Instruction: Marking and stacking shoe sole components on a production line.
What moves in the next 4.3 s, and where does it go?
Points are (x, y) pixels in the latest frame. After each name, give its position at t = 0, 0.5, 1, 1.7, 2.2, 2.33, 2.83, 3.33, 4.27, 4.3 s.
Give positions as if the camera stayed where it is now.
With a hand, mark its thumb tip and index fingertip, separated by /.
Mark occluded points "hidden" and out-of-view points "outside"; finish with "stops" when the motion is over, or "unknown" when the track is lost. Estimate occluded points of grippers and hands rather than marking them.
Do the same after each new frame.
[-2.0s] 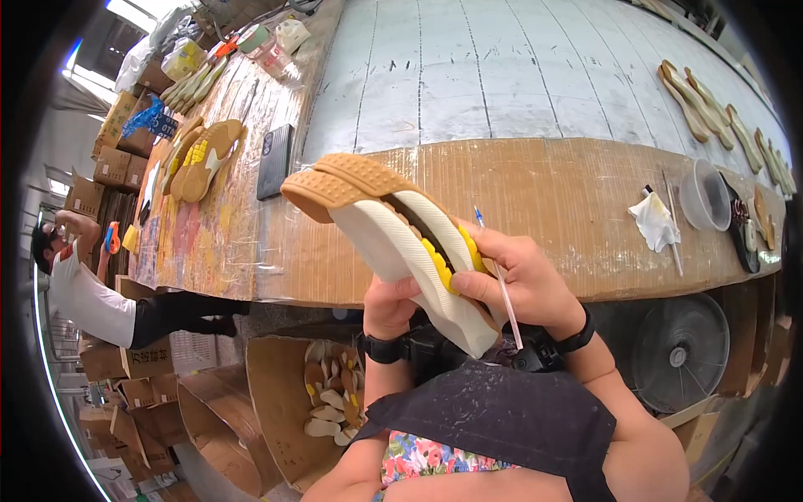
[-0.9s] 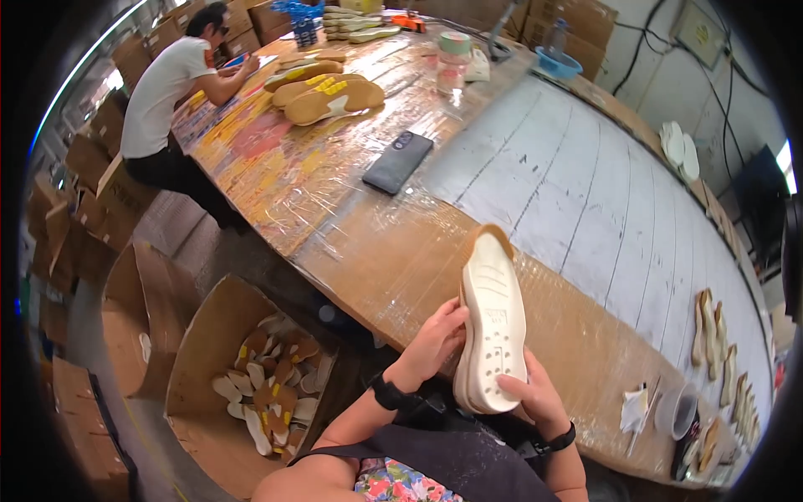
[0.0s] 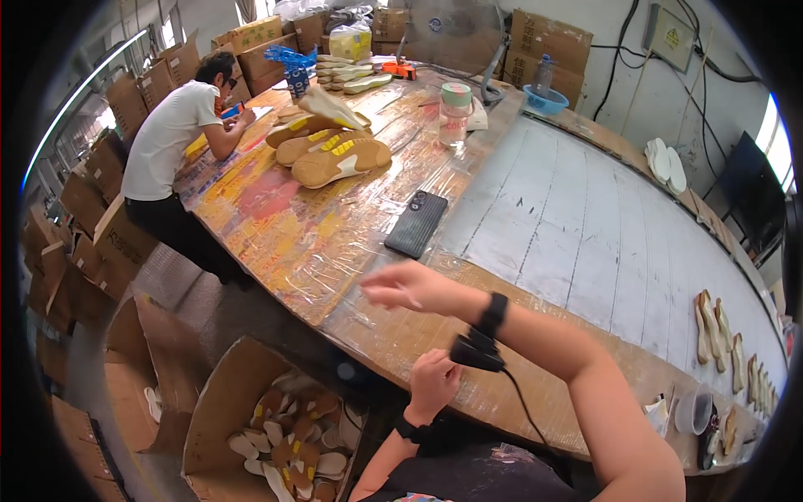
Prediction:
thin marking pen with blue tip: hidden (609, 315) (596, 316) (604, 314) (509, 263) (492, 245) (503, 246) (523, 355) (595, 311) (597, 310)
left hand: (460, 363)/(461, 361) (455, 357)/(456, 352) (445, 352)/(445, 350) (446, 351)/(447, 349) (450, 354)/(452, 351) (451, 356)/(452, 353) (453, 358)/(453, 353) (449, 352)/(450, 349) (443, 350)/(443, 334) (443, 351)/(442, 333)
right hand: (371, 284)/(364, 283) (604, 298)/(600, 294) (593, 302)/(592, 295) (606, 299)/(597, 295) (503, 267)/(503, 256) (483, 247)/(486, 238) (492, 248)/(491, 244) (507, 348)/(505, 348) (593, 304)/(592, 303) (594, 304)/(593, 302)

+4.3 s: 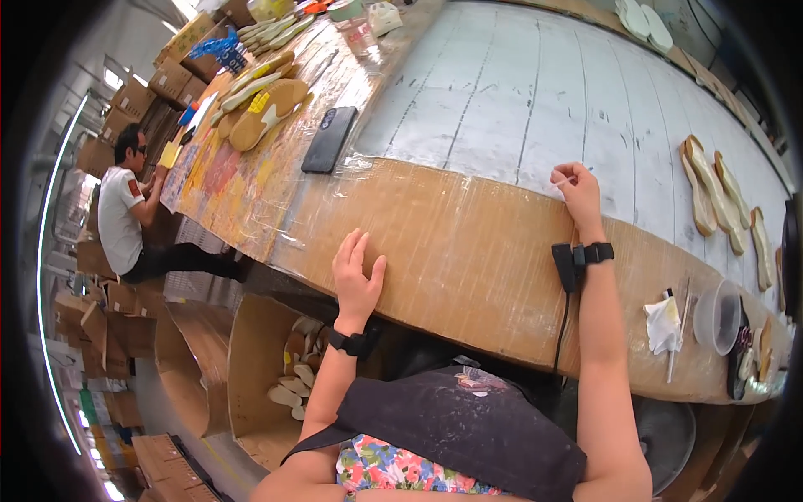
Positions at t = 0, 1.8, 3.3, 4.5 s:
thin marking pen with blue tip: (563, 181) (564, 173) (602, 175) (602, 177)
left hand: (372, 257)/(364, 238) (513, 152)/(508, 145) (545, 177)/(543, 175) (547, 181)/(544, 179)
right hand: (556, 173)/(556, 172) (559, 165)/(558, 164) (597, 166)/(599, 164) (600, 161)/(594, 163)

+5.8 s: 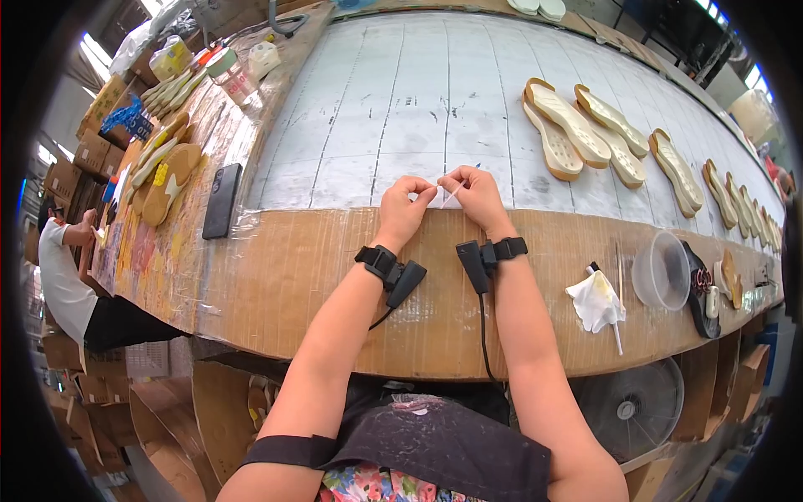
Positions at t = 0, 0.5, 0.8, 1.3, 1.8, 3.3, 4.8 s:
thin marking pen with blue tip: (454, 191) (471, 178) (479, 175) (475, 177) (481, 179) hidden (497, 202)
pair of cream and tan shoe soles: (562, 127) (562, 127) (562, 127) (562, 127) (562, 127) (562, 127) (393, 165)
left hand: (432, 191)/(429, 190) (437, 192)/(433, 192) (439, 193)/(436, 193) (440, 192)/(437, 192) (437, 189)/(432, 190) (432, 186)/(432, 185) (389, 172)/(408, 162)
right hand: (443, 182)/(444, 184) (460, 162)/(456, 167) (469, 159)/(466, 164) (469, 156)/(465, 163) (480, 153)/(474, 159) (560, 165)/(558, 168) (464, 193)/(477, 161)

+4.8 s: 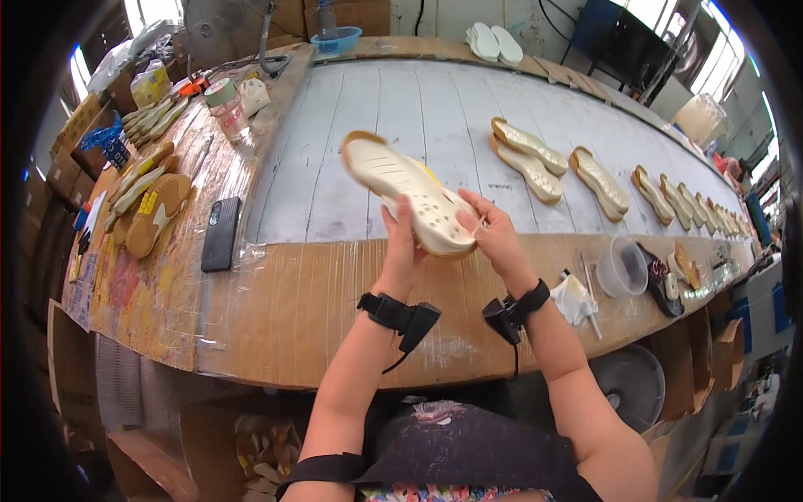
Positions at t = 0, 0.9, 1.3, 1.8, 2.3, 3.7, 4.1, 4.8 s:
thin marking pen with blue tip: (481, 222) (529, 303) (510, 349) (514, 313) (506, 324) hidden hidden hidden
pair of cream and tan shoe soles: (410, 195) (443, 246) (431, 258) (439, 279) (433, 289) (401, 296) stops
pair of cream and tan shoe soles: (528, 157) (528, 157) (528, 157) (528, 157) (528, 157) (501, 156) (484, 156) (463, 169)
left hand: (401, 202)/(405, 196) (440, 276)/(433, 249) (420, 293)/(420, 264) (418, 317)/(420, 288) (420, 326)/(418, 298) (350, 331)/(352, 322) (356, 330)/(351, 318) (388, 303)/(363, 272)
right hand: (458, 216)/(462, 193) (508, 282)/(507, 249) (450, 380)/(510, 294) (479, 306)/(470, 258) (473, 322)/(484, 263) (523, 175)/(527, 171) (480, 173)/(488, 180) (506, 207)/(478, 198)

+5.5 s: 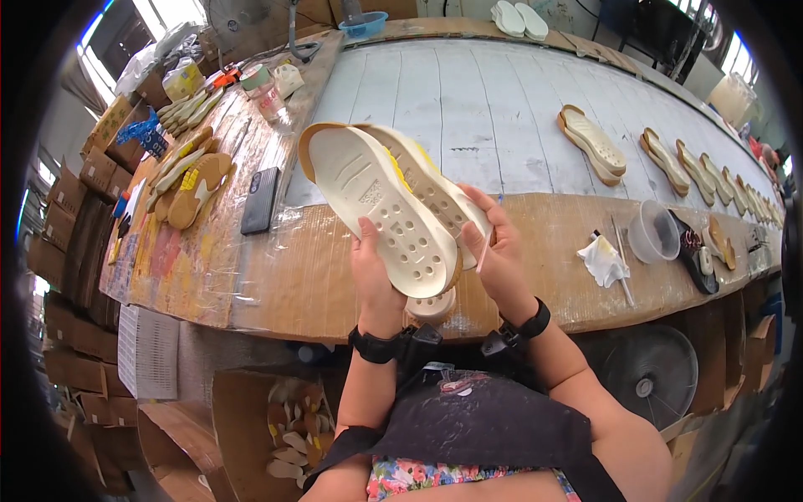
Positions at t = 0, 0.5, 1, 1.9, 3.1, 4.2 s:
thin marking pen with blue tip: (484, 246) (489, 296) (494, 290) (515, 270) (495, 305) (479, 310)
pair of cream and tan shoe soles: (397, 207) (390, 228) (400, 235) (428, 210) (363, 252) (371, 252)
left hand: (364, 218)/(382, 197) (380, 250)/(411, 216) (409, 276)/(426, 248) (413, 238)/(383, 204) (369, 267)/(387, 237) (362, 259)/(369, 240)
right hand: (459, 227)/(461, 193) (444, 334)/(460, 239) (439, 323)/(470, 220) (484, 256)/(472, 211) (460, 296)/(460, 240) (437, 331)/(450, 272)

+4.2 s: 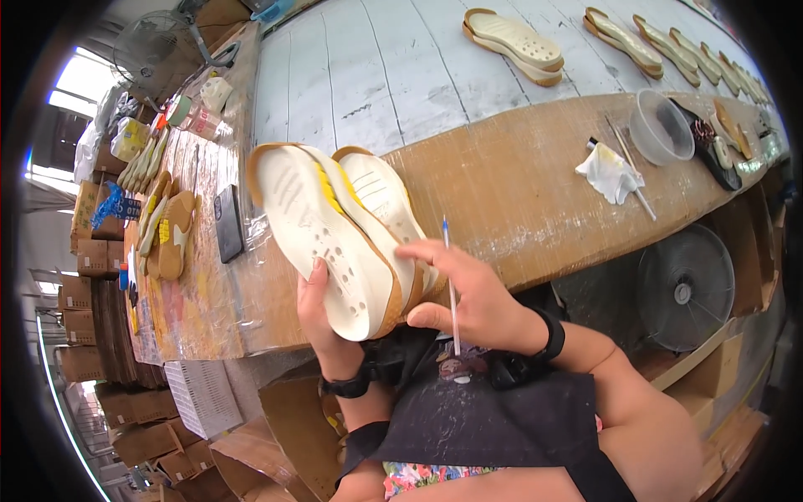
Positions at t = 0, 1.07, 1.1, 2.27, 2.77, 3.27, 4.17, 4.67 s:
thin marking pen with blue tip: (450, 285) hidden hidden (367, 254) (459, 290) (473, 268) hidden hidden
pair of cream and tan shoe soles: (336, 238) (387, 231) stops
pair of cream and tan shoe soles: (513, 45) (499, 48) (498, 47) (187, 297) (154, 371) (140, 347) (418, 203) (396, 172)
left hand: (313, 263)/(319, 234) (334, 239)/(334, 215) (330, 237)/(332, 213) (222, 274)/(234, 213) (284, 298)/(247, 250) (278, 281)/(295, 214) (440, 248)/(306, 139) (299, 256)/(276, 215)
right hand: (406, 324)/(405, 249) (537, 58)/(537, 63) (534, 58)/(535, 63) (309, 329)/(294, 150) (403, 326)/(342, 230) (385, 314)/(328, 159) (487, 180)/(424, 175) (456, 135)/(418, 145)

